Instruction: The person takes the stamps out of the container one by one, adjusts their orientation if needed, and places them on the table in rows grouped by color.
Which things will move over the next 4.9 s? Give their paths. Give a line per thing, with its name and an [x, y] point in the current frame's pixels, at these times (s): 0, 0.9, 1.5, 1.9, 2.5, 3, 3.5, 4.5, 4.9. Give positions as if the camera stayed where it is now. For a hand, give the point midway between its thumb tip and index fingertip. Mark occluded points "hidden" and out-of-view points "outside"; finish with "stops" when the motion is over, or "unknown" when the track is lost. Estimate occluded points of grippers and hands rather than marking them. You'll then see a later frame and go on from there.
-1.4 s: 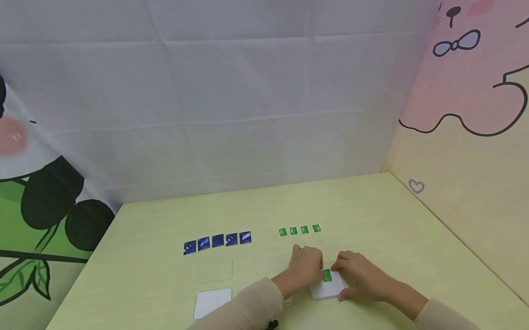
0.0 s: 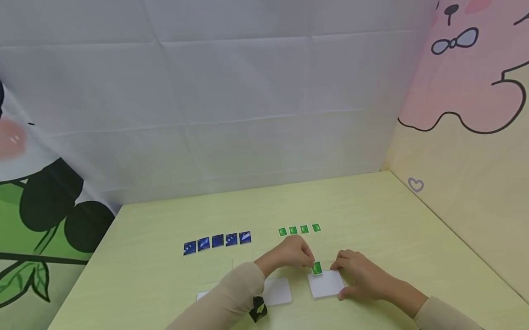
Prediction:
green stamp: [317, 269] [308, 262] [301, 258] [297, 256] [289, 252] [284, 247] [281, 243] [275, 238] [273, 234]
left hand: [305, 264] [298, 259] [291, 254] [287, 252] [279, 247] [274, 241] [270, 239] [265, 234] [261, 230]

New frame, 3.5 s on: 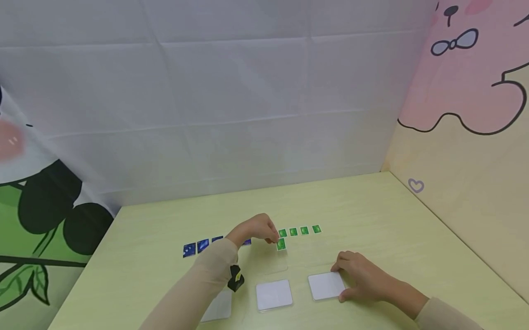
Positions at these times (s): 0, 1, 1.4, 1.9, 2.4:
green stamp: [281, 245] [275, 240] [273, 235] stops
left hand: [270, 240] [265, 236] [261, 232] [261, 232] [258, 227]

